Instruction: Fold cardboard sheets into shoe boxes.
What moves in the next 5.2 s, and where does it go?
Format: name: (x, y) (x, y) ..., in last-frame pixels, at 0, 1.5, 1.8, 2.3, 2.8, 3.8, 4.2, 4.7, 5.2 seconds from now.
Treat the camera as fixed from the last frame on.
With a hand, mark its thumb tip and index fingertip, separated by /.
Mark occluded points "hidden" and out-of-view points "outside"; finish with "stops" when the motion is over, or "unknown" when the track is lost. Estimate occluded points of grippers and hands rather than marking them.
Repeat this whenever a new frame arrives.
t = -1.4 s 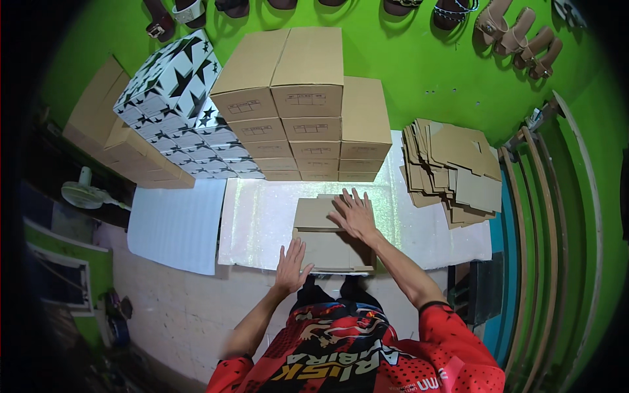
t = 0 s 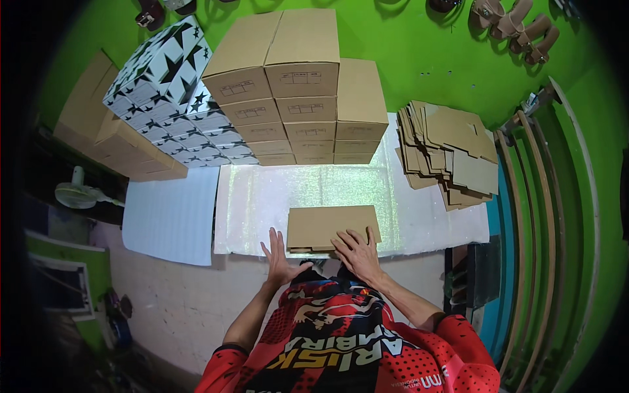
brown cardboard shoe box: (333, 229) (332, 223) (335, 216) (335, 219) (378, 176) (358, 76) stops
left hand: (311, 264)/(278, 231) (325, 245)/(330, 226) (317, 227)/(321, 210) (331, 268)/(332, 239) (353, 232)/(366, 201) (325, 128)/(347, 100) (334, 134)/(351, 102) (365, 199)/(381, 175) (387, 217)/(411, 197)
right hand: (337, 254)/(333, 239) (339, 229)/(343, 202) (337, 261)/(345, 231) (339, 267)/(334, 244) (373, 231)/(370, 215) (369, 112)/(368, 89) (365, 114)/(371, 85) (397, 165)/(408, 143) (430, 196)/(443, 182)

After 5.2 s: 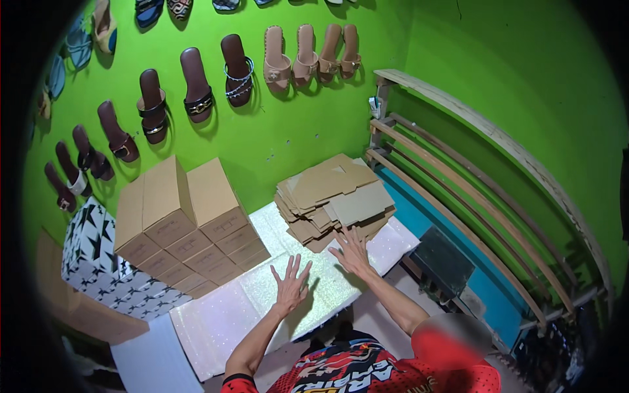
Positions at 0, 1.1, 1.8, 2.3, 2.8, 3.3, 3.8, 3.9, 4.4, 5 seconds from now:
foldable brown cardboard box blank: (339, 190) (339, 190) (339, 186) (337, 186) (337, 195) (333, 207) (318, 273) (316, 281) (307, 309) (298, 313)
left hand: (307, 289)/(312, 263) (320, 211)/(310, 200) (317, 209)/(310, 199) (315, 206)/(310, 201) (311, 217)/(304, 209) (310, 235)/(304, 221) (317, 270)/(299, 262) (322, 281)/(301, 272) (316, 320)/(300, 303) (302, 292)/(277, 294)
right hand: (329, 250)/(334, 232) (343, 202)/(349, 187) (354, 194)/(351, 183) (355, 192)/(344, 184) (362, 193)/(365, 183) (344, 203)/(349, 187) (347, 279)/(350, 266) (347, 287)/(350, 279) (329, 290)/(332, 285) (313, 304)/(318, 300)

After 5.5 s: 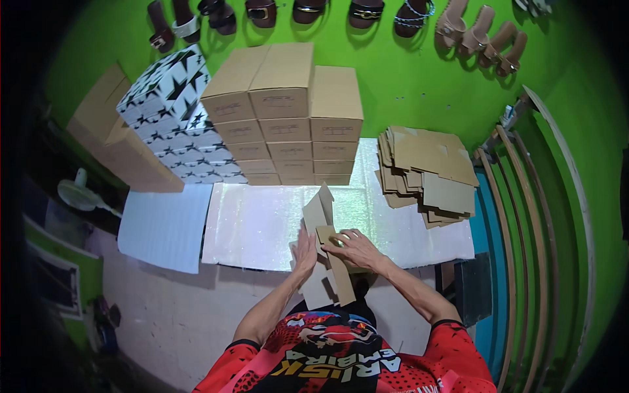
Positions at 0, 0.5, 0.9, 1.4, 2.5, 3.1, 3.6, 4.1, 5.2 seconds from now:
foldable brown cardboard box blank: (326, 251) (316, 250) (309, 252) (313, 269) (324, 245) (321, 239) stops
left hand: (316, 234)/(308, 226) (315, 252)/(297, 219) (300, 248)/(303, 212) (299, 263)/(316, 227) (307, 216)/(306, 193) (312, 204)/(304, 181) (301, 232)/(303, 213) (303, 236)/(291, 216) (292, 227)/(285, 212)
right hand: (346, 256)/(326, 246) (329, 258)/(321, 253) (342, 270)/(340, 265) (327, 295)/(335, 289) (340, 263)/(334, 252) (323, 272)/(330, 258) unknown

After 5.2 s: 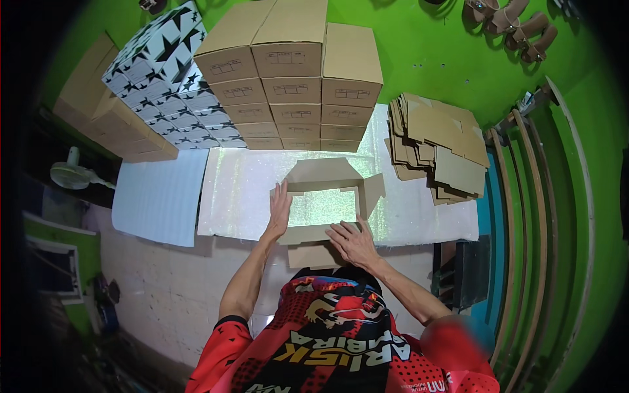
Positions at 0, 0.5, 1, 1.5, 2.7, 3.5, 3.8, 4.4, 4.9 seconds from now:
left hand: (295, 196)/(287, 179) (305, 201)/(287, 180) (301, 198)/(290, 180) (303, 200)/(294, 181) (310, 246)/(315, 220) (326, 239)/(328, 208) unknown
right hand: (334, 243)/(330, 231) (312, 220)/(318, 198) (313, 237)/(326, 210) (321, 244)/(339, 216) (328, 243)/(337, 215) (339, 237)/(360, 216) (342, 216)/(365, 194) unknown

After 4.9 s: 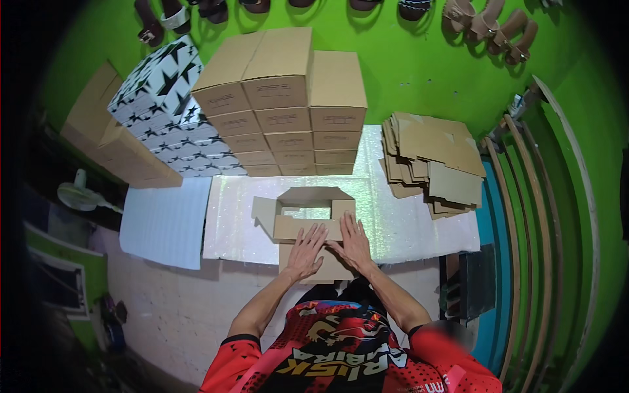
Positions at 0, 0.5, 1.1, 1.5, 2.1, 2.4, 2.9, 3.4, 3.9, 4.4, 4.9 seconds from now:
left hand: (323, 260)/(326, 230) (276, 226)/(256, 215) (300, 231)/(282, 205) (303, 229)/(277, 209) (283, 218)/(274, 196) (284, 219)/(283, 196) (291, 222)/(285, 206) (295, 221)/(280, 199) (322, 244)/(316, 226) (324, 247)/(322, 237) (326, 247)/(324, 234)

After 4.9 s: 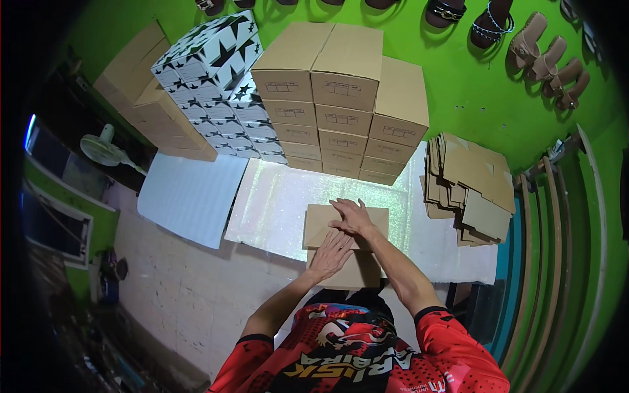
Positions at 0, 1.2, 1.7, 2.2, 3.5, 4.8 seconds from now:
left hand: (350, 253)/(351, 239) (333, 229)/(328, 206) (323, 259)/(325, 211) (327, 225)/(311, 200) (332, 217)/(333, 206) (338, 250)/(337, 222)
right hand: (328, 225)/(330, 202) (341, 235)/(352, 208) (361, 257)/(359, 216) (357, 227)/(372, 202) (363, 225)/(366, 212) (360, 257)/(369, 229)

